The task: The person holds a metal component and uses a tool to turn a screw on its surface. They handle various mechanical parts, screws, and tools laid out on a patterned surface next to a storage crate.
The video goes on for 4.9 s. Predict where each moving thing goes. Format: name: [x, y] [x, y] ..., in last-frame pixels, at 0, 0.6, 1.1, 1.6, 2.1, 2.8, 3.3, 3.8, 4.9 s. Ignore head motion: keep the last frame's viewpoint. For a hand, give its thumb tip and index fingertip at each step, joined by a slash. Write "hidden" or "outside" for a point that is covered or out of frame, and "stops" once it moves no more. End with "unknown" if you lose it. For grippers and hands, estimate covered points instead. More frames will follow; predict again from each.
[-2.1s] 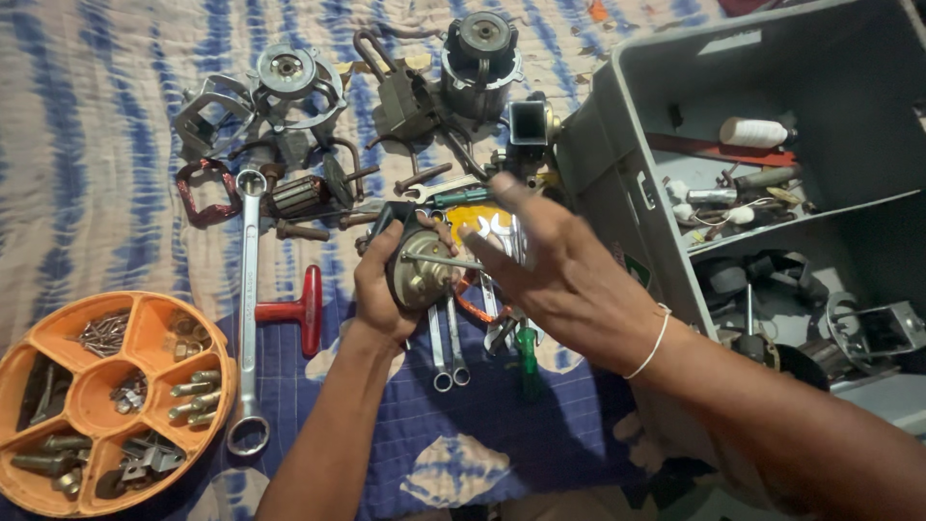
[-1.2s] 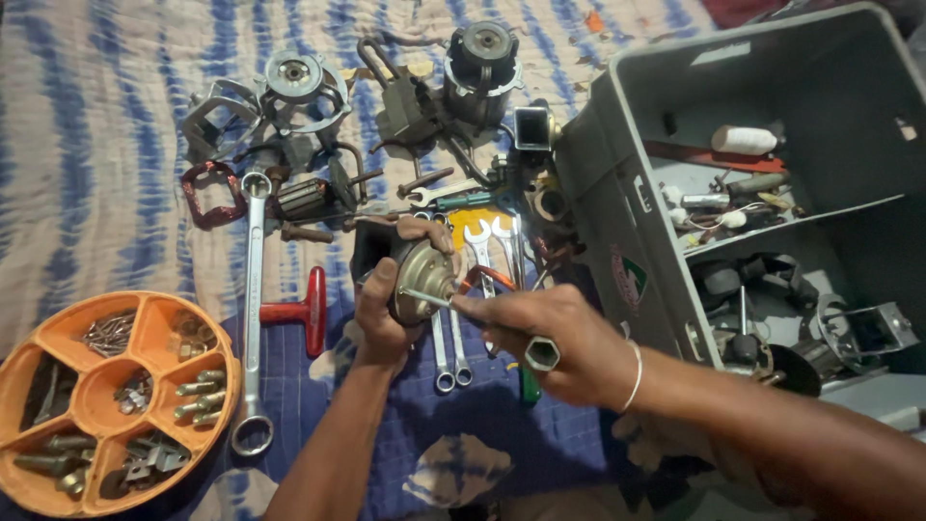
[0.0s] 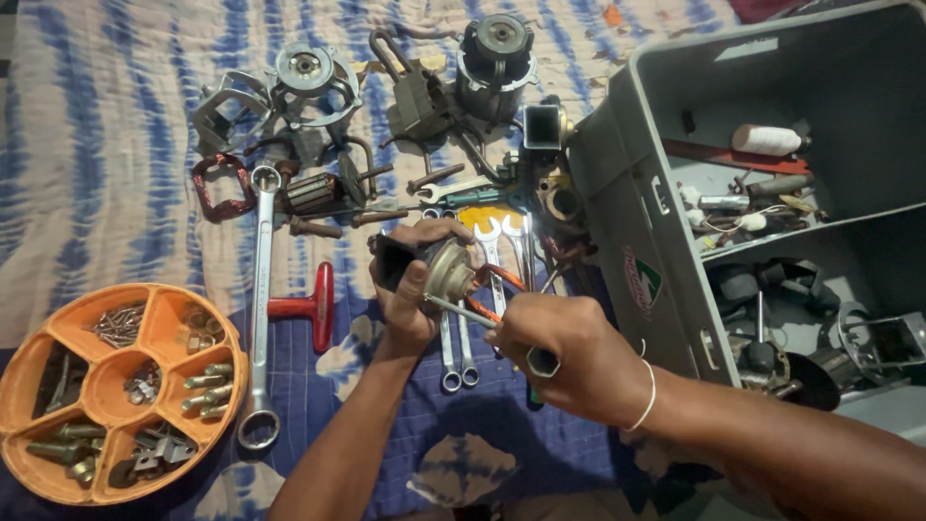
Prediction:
round metal horn with black housing: [437, 274] [377, 251] [378, 246] [375, 245] [380, 248] [381, 248] [406, 258] [415, 260] [393, 250]
T-shaped socket screwdriver: [503, 336] [581, 200] [517, 386] [488, 373] [488, 376] [488, 376] [488, 376] [488, 376] [486, 367]
left hand: [419, 263]/[443, 238] [336, 231]/[362, 205] [332, 228]/[361, 205] [325, 226]/[359, 206] [331, 229]/[367, 207] [322, 234]/[372, 203] [364, 239]/[397, 213] [393, 240]/[422, 223] [344, 214]/[392, 207]
right hand: [500, 350]/[524, 349] [537, 256]/[538, 236] [530, 469]/[515, 412] [524, 395]/[498, 355] [521, 298]/[502, 279] [487, 276]/[478, 274] [464, 243]/[460, 230] [445, 230]/[439, 218] [520, 423]/[495, 388]

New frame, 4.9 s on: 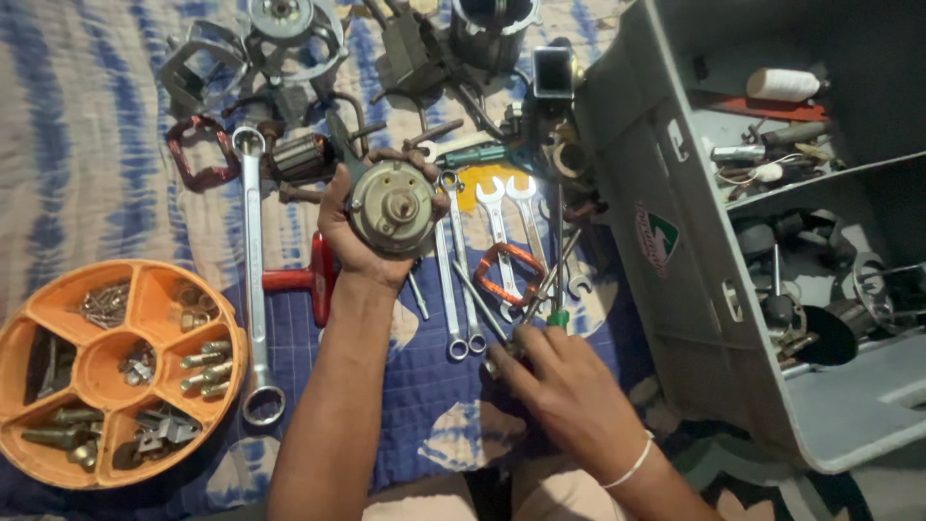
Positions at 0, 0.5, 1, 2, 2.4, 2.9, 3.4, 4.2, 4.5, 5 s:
round metal horn with black housing: [391, 207] [402, 212] [405, 219] [407, 218] [405, 219] [406, 220] [409, 223] [407, 221] stops
T-shaped socket screwdriver: [492, 324] [618, 310] [524, 254] [499, 212] [501, 212] [502, 210] [520, 200] [505, 187] [496, 204] [511, 185]
left hand: [336, 170]/[387, 161] [352, 171]/[398, 163] [365, 180]/[411, 175] [374, 177]/[421, 173] [374, 178]/[417, 174] [377, 182]/[414, 177] [392, 192]/[418, 177] [376, 177]/[418, 175] [380, 187]/[418, 181] [366, 174]/[410, 173]
right hand: [528, 378]/[502, 345] [603, 356]/[611, 332] [554, 276]/[532, 252] [528, 241]/[514, 214] [530, 235]/[517, 216] [527, 239]/[518, 215] [525, 203]/[541, 111] [551, 214]/[480, 194] [507, 234]/[482, 179] [545, 224]/[516, 116]

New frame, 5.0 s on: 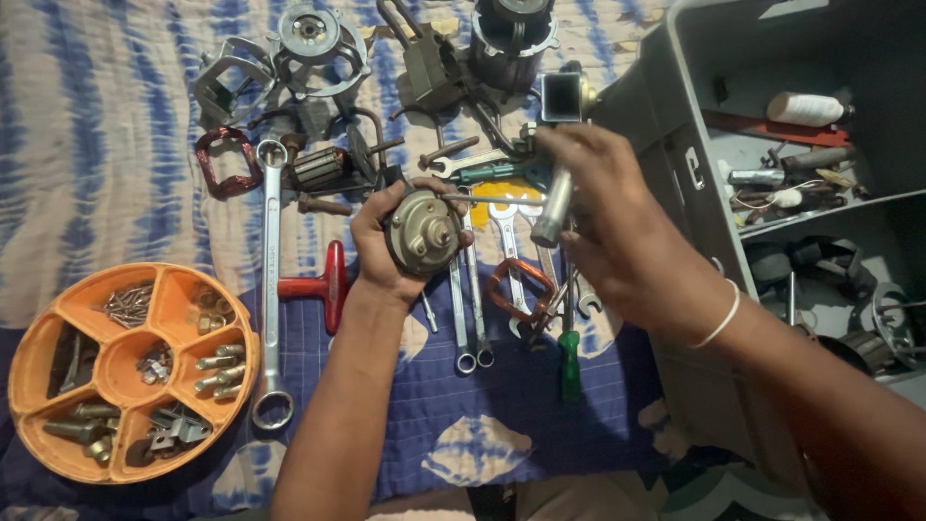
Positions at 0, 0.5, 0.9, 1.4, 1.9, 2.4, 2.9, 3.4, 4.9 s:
round metal horn with black housing: [422, 232] [421, 228] [426, 231] [425, 236] [421, 243] [422, 240] [418, 243] [426, 242] [440, 248]
T-shaped socket screwdriver: [532, 203] [514, 210] [525, 224] [520, 253] [475, 293] [477, 280] [555, 248] [547, 226] [507, 223]
left hand: [391, 186]/[433, 186] [387, 184]/[437, 181] [390, 194]/[439, 189] [391, 188]/[437, 191] [387, 196]/[436, 199] [385, 205]/[421, 191] [379, 212]/[412, 196] [388, 210]/[424, 203] [419, 223]/[445, 208]
right hand: [565, 242]/[541, 136] [549, 235]/[525, 190] [550, 217]/[531, 188] [556, 226]/[511, 155] [511, 335]/[480, 317] [488, 333]/[463, 307] [553, 233]/[586, 229] [549, 232]/[559, 220] [531, 239]/[538, 224]

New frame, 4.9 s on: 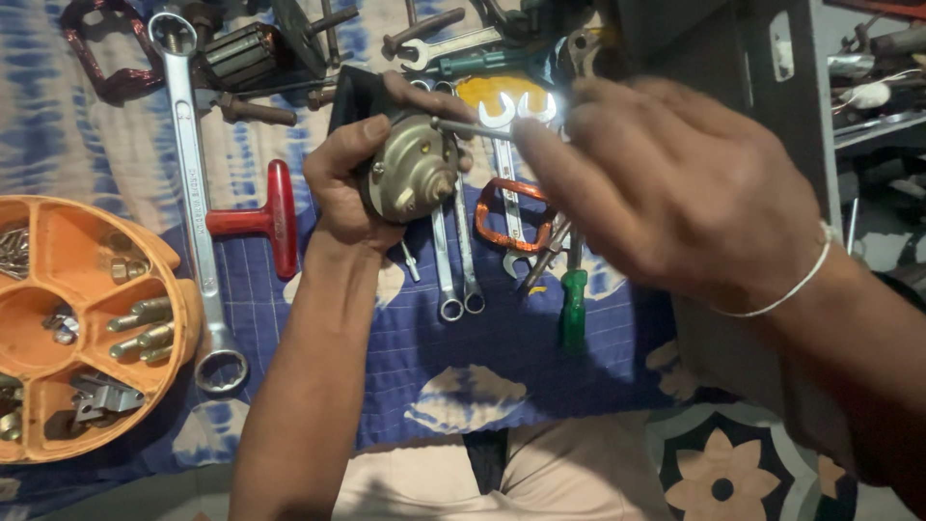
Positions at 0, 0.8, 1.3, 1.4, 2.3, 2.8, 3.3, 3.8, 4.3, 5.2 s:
round metal horn with black housing: [408, 165] [407, 163] [410, 166] [398, 159] [399, 160] [399, 156] [399, 159] [395, 161] [385, 155] [394, 158]
T-shaped socket screwdriver: [506, 135] [558, 152] [564, 117] [562, 117] [546, 167] [524, 211] [453, 239] [458, 243] [630, 85] [528, 125]
left hand: [377, 129]/[414, 107] [368, 118]/[422, 120] [380, 140]/[418, 111] [361, 122]/[397, 93] [359, 125]/[401, 78] [367, 111]/[403, 47] [357, 118]/[407, 82] [340, 124]/[400, 26] [310, 121]/[382, 27] [333, 108]/[389, 87]
right hand: [540, 159]/[553, 138] [588, 113]/[524, 66] [587, 129]/[598, 2] [577, 144]/[574, 10] [582, 130]/[542, 138] [550, 171]/[499, 121] [504, 283]/[415, 292] [487, 294]/[482, 277] [677, 38]/[675, 3] [566, 123]/[534, 108]

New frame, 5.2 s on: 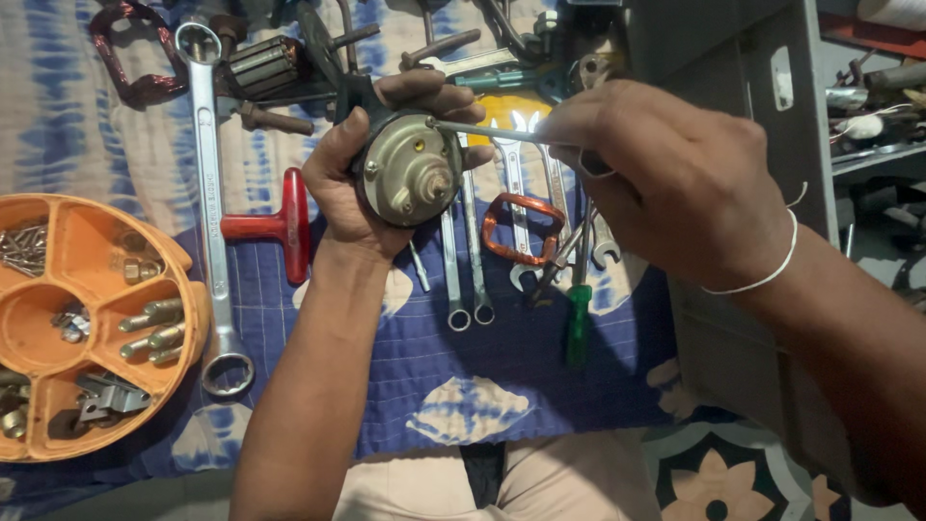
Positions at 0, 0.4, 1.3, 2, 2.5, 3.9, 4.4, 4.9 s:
round metal horn with black housing: [409, 168] [410, 167] [406, 168] [404, 174] [400, 173] [377, 168] [366, 170] [366, 171]
T-shaped socket screwdriver: [543, 140] [514, 138] [550, 140] [544, 157] [565, 152] [542, 21] [455, 76] [470, 66]
left hand: [354, 119]/[407, 100] [354, 121]/[411, 95] [360, 113]/[419, 119] [352, 134]/[424, 86] [359, 158]/[372, 14] [288, 139]/[371, 122] [269, 137]/[353, 116] [273, 138]/[359, 121]
right hand: [578, 140]/[549, 125] [557, 145]/[539, 138] [554, 216]/[533, 50] [572, 148]/[558, 148] [558, 188]/[551, 104] [535, 72]/[512, 82] [479, 132]/[467, 120] [493, 124]/[492, 115]

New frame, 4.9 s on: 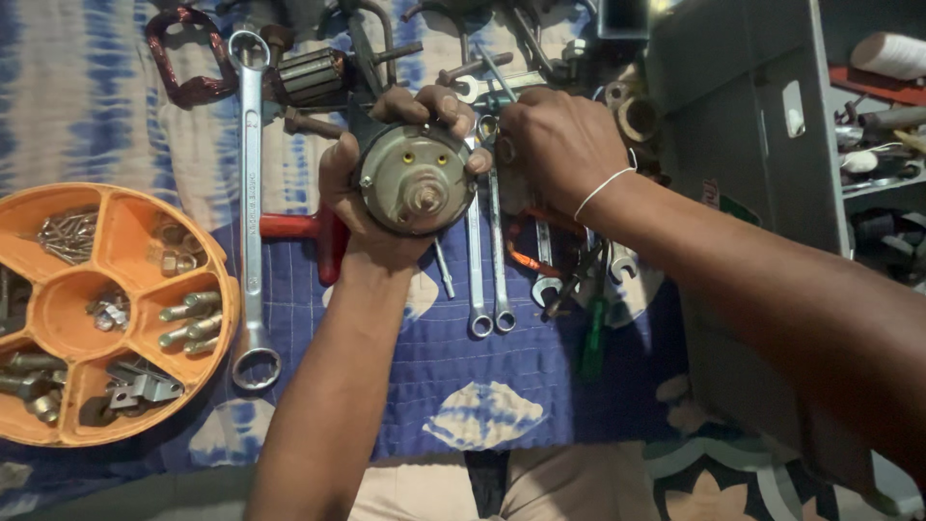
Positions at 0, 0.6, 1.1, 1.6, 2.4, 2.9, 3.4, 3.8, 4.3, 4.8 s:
round metal horn with black housing: [414, 179] [420, 178] [414, 176] [416, 182] [435, 187] stops
T-shaped socket screwdriver: [503, 87] [498, 92] [497, 102] [517, 83] [508, 136] [499, 138] [584, 78] [548, 143] [552, 108] [480, 145]
left hand: [331, 145]/[411, 133] [340, 146]/[418, 134] [334, 141]/[412, 130] [343, 150]/[422, 141] [376, 152]/[450, 141] [391, 143]/[446, 117] [367, 142]/[443, 139] [368, 139]/[443, 136] [361, 146]/[436, 140] [377, 142]/[457, 125]
right hand: [522, 142]/[521, 133] [510, 143]/[513, 133] [522, 175]/[507, 155] [524, 119]/[502, 114] [498, 179]/[492, 168] [504, 180]/[488, 164] [548, 96]/[555, 81] [532, 150]/[521, 139] [523, 166]/[506, 135] [487, 180]/[462, 163]

